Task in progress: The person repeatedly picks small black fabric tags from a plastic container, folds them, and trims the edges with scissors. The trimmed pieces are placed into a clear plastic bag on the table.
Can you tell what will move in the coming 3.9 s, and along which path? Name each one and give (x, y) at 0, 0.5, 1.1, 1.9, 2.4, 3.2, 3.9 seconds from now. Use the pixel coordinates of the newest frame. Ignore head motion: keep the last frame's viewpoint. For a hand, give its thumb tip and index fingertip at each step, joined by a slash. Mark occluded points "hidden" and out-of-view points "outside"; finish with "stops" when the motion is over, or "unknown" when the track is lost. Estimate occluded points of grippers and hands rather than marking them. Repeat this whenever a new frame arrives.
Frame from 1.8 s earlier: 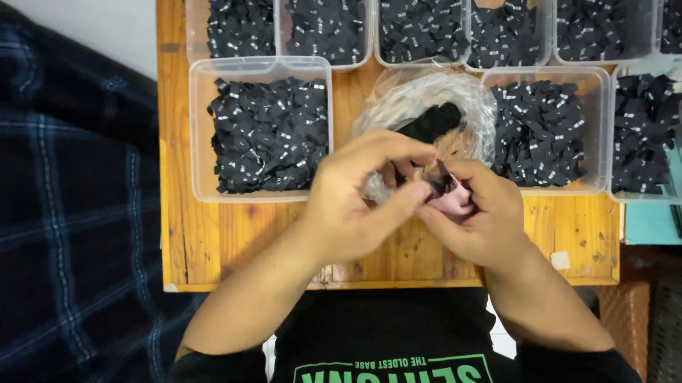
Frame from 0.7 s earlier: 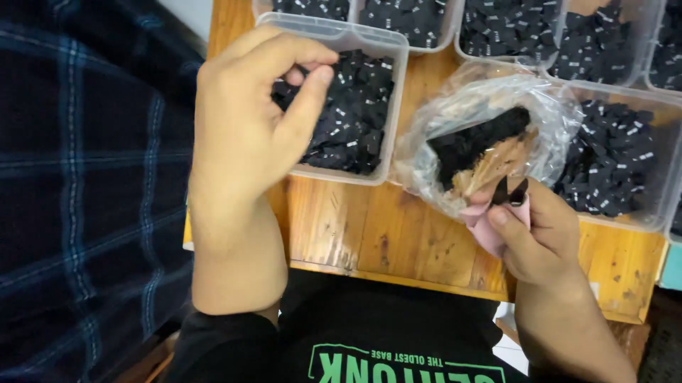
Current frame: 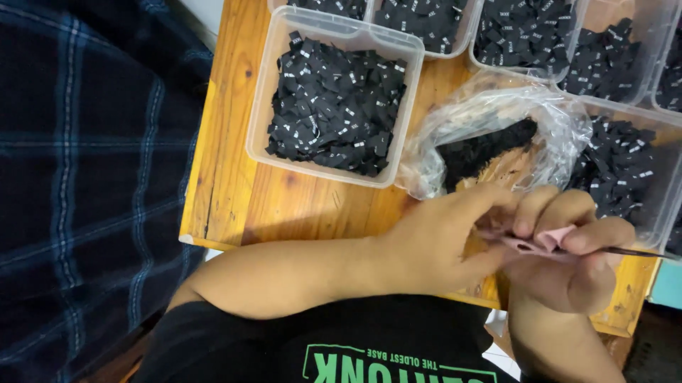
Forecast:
black thread snips: (607, 251) (605, 225) (550, 212) (565, 209) (532, 198) (532, 186) (527, 192)
pink cloth: (533, 244) (517, 248) (452, 254) stops
small black fabric tag: hidden hidden hidden hidden (324, 115) (453, 155) (511, 175)
left hand: (510, 252)/(517, 216) (474, 264)/(471, 262) (415, 212)/(428, 196) (281, 117)/(301, 120) (309, 126)/(318, 118) (455, 166)/(461, 164) (517, 181)/(522, 165)
right hand: (597, 255)/(569, 247) outside/(655, 218) (560, 232)/(547, 186) (566, 233)/(557, 184) (503, 200)/(543, 167) (511, 189)/(545, 160) (535, 207)/(527, 186)

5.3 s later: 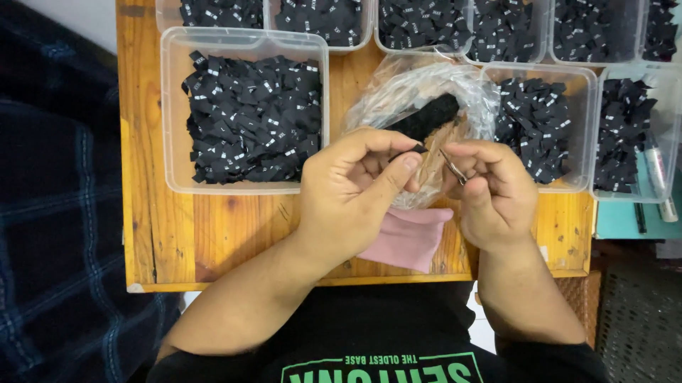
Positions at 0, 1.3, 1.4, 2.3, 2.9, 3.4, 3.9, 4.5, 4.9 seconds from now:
small black fabric tag: (413, 150) (418, 156) (417, 156) (420, 159) (421, 160) (422, 160) (425, 166) (426, 167) (429, 171)
left hand: (416, 159)/(417, 148) (420, 164)/(422, 156) (420, 164)/(423, 159) (422, 164)/(423, 161) (423, 166)/(424, 164) (422, 168)/(424, 163) (426, 172)/(428, 164) (428, 173)/(430, 168) (425, 175)/(432, 163)
right hand: (475, 185)/(453, 152) (450, 191)/(449, 158) (449, 187)/(448, 163) (444, 189)/(444, 165) (444, 188)/(445, 165) (453, 182)/(452, 164) (447, 189)/(447, 168) (450, 188)/(449, 169) (461, 186)/(458, 162)

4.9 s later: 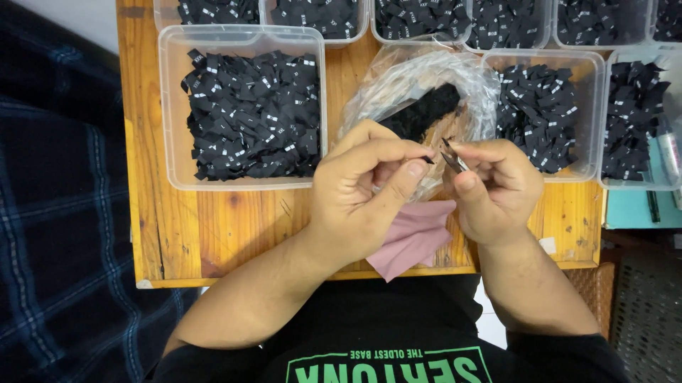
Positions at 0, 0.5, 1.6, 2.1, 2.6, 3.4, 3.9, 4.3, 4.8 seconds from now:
small black fabric tag: (425, 161) (421, 163) (417, 161) (416, 165) (413, 164) stops
left hand: (421, 165)/(428, 152) (414, 163)/(411, 155) (417, 167)/(421, 148) (416, 168)/(414, 160) (416, 164)/(424, 159) (419, 167)/(423, 161) (418, 163)/(422, 155) (421, 164)/(422, 159) (412, 162)/(419, 160)
right hand: (460, 176)/(457, 152) (465, 176)/(457, 152) (456, 174)/(456, 150) (454, 173)/(453, 149) (452, 176)/(450, 150) (446, 178)/(447, 153) (447, 178)/(446, 153) (446, 179)/(445, 153) (449, 183)/(448, 152)

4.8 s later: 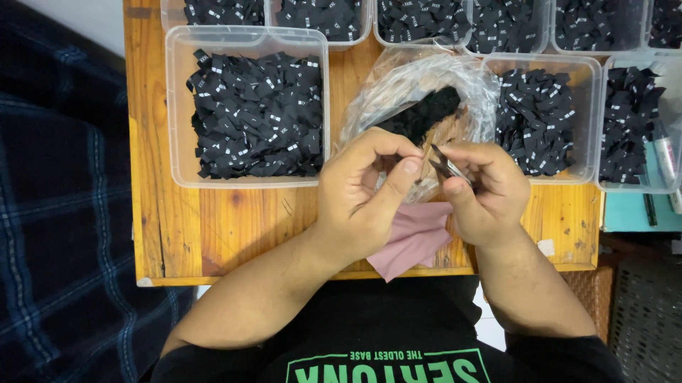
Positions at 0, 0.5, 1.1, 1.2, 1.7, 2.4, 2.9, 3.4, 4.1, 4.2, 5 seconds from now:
black thread snips: (450, 169) (455, 168) (482, 191) (485, 192) (479, 179) (471, 167) (469, 167) (476, 157) (449, 178) stops
small black fabric tag: (412, 157) (433, 163) (450, 196) (452, 197) (444, 175) (439, 167) (443, 173) (444, 170) (418, 150) (419, 152) (420, 155)
left hand: (413, 161)/(420, 159) (430, 172)/(433, 149) (452, 213)/(447, 181) (452, 214)/(449, 188) (439, 179)/(443, 166) (438, 174)/(436, 167) (440, 177)/(440, 175) (439, 175)/(438, 171) (409, 151)/(416, 149) (410, 151)/(417, 152) (415, 157)/(419, 155)
right hand: (450, 183)/(448, 153) (461, 183)/(456, 159) (456, 202)/(455, 187) (456, 196)/(456, 186) (453, 176)/(454, 172) (448, 170)/(447, 161) (450, 170)/(450, 172) (469, 168)/(448, 169) (444, 188)/(433, 176) stops

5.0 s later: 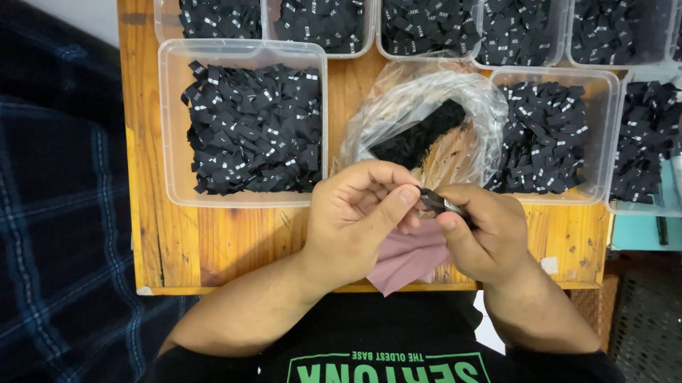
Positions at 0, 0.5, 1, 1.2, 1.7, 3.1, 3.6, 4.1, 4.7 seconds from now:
left hand: (415, 193)/(419, 189) (418, 198)/(420, 192) (418, 201)/(421, 195) (418, 201)/(422, 193) (418, 200)/(420, 194) (420, 205)/(423, 199) (418, 205)/(421, 196) (416, 201)/(417, 190) (423, 207)/(424, 197)

